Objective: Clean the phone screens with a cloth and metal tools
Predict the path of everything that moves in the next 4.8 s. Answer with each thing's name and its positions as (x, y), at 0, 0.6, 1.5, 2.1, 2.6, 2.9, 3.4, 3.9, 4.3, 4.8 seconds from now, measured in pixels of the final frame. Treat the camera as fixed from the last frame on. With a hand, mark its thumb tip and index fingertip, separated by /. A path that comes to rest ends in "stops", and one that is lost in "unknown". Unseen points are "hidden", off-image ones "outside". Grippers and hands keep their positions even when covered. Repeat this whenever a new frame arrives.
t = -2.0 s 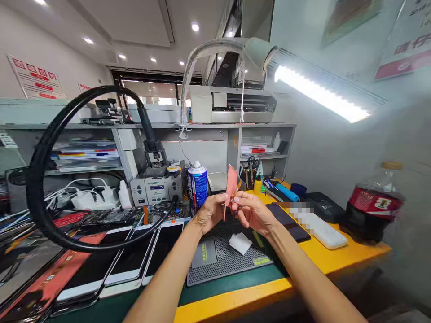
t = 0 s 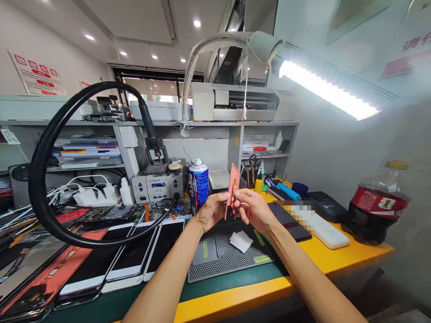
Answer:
black phone screen with copper backing: (232, 189) (235, 191) (224, 182) (227, 214) (187, 228) (169, 237) (175, 239) (172, 246) stops
white cleaning cloth: (241, 241) (241, 241) (240, 242) (250, 186) (247, 205) (243, 206) (240, 210) (240, 211) stops
right hand: (235, 193)/(230, 192) (237, 192)/(233, 195) (241, 236)/(243, 237) (247, 180)/(245, 179) (239, 194)/(246, 203) (236, 196)/(245, 206) (234, 200)/(246, 209) (232, 202)/(244, 212) (231, 201)/(245, 212) (230, 205)/(245, 213)

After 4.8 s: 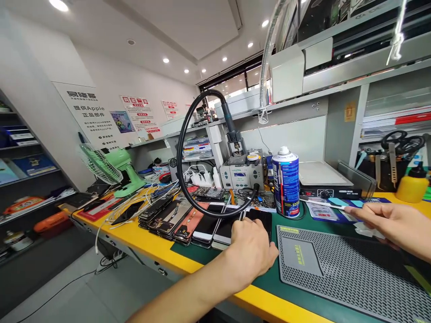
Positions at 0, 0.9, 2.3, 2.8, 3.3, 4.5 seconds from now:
white cleaning cloth: (367, 227) (366, 231) hidden (397, 228) (399, 224) (352, 209)
black phone screen with copper backing: (191, 222) (194, 219) (219, 218) (348, 210) (351, 207) (340, 221)
left hand: (274, 245)/(259, 231) (187, 233)/(186, 226) (217, 236)/(219, 242) (352, 225)/(365, 236) (333, 186)/(390, 204) (320, 193)/(360, 213)

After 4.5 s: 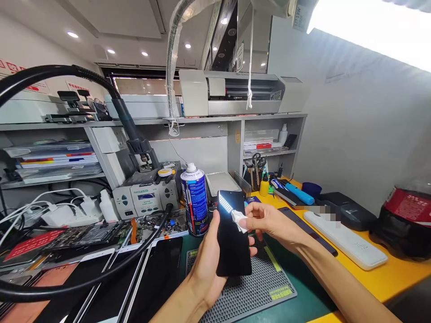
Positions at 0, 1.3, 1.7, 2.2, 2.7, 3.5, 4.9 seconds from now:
white cleaning cloth: (239, 220) (221, 252) (224, 225) (226, 229) (223, 234) (227, 215) (224, 276)
black phone screen with copper backing: (233, 232) (225, 231) (226, 231) (228, 235) (231, 242) (234, 239) (225, 235)
left hand: (218, 211)/(243, 220) (215, 213)/(234, 209) (218, 213)/(240, 212) (212, 214)/(242, 219) (217, 218)/(245, 221) (213, 214)/(247, 220) (207, 211)/(239, 212)
right hand: (241, 223)/(248, 220) (220, 255)/(221, 230) (226, 229)/(233, 233) (222, 232)/(231, 235) (218, 229)/(226, 234) (226, 210)/(232, 211) (223, 263)/(238, 222)

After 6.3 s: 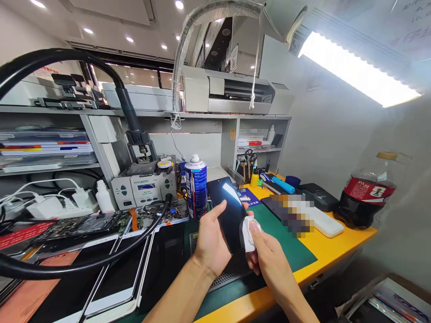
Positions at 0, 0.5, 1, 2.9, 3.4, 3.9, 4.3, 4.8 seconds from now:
white cleaning cloth: (249, 234) (236, 252) (241, 249) (254, 230) (261, 228) (268, 227) (262, 227) (263, 229)
black phone screen with copper backing: (229, 217) (231, 222) (230, 226) hidden hidden hidden (244, 236) (242, 234)
right hand: (249, 222)/(252, 254) (239, 243)/(248, 236) (242, 245)/(246, 239) (251, 217)/(252, 223) (262, 214)/(266, 226) (263, 212)/(258, 218) (261, 218)/(260, 226) (274, 233)/(271, 237)

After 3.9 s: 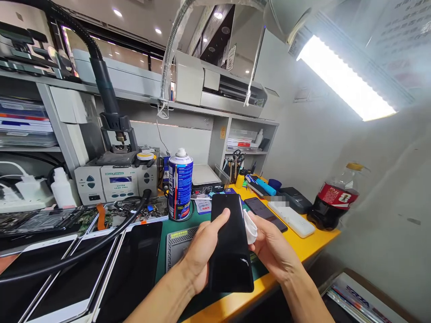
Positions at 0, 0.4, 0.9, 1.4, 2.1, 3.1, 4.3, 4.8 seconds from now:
white cleaning cloth: (250, 228) (244, 229) (246, 230) (256, 233) (250, 231) (243, 259) (253, 220) (250, 216)
black phone screen with copper backing: hidden (226, 237) (224, 235) (226, 239) (230, 244) hidden (231, 249) (232, 250)
right hand: (247, 213)/(241, 219) (244, 219)/(242, 227) (255, 234)/(253, 239) (263, 227)/(261, 236) (253, 228)/(251, 217) (240, 245)/(240, 237) (254, 209)/(245, 201) (250, 204)/(247, 215)

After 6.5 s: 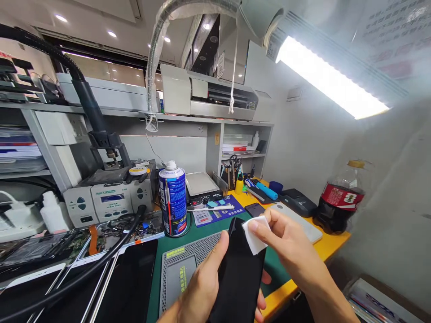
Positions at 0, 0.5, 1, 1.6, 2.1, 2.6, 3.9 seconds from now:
white cleaning cloth: (256, 234) (226, 226) (225, 224) (223, 213) (207, 282) (220, 210) (212, 256)
black phone screen with copper backing: (239, 272) hidden hidden (219, 259) (215, 244) (217, 253) (218, 234)
right hand: (252, 218)/(266, 234) (221, 218)/(235, 200) (224, 214)/(224, 220) (221, 207)/(227, 198) (205, 269)/(231, 219) (219, 202)/(235, 184) (214, 240)/(222, 271)

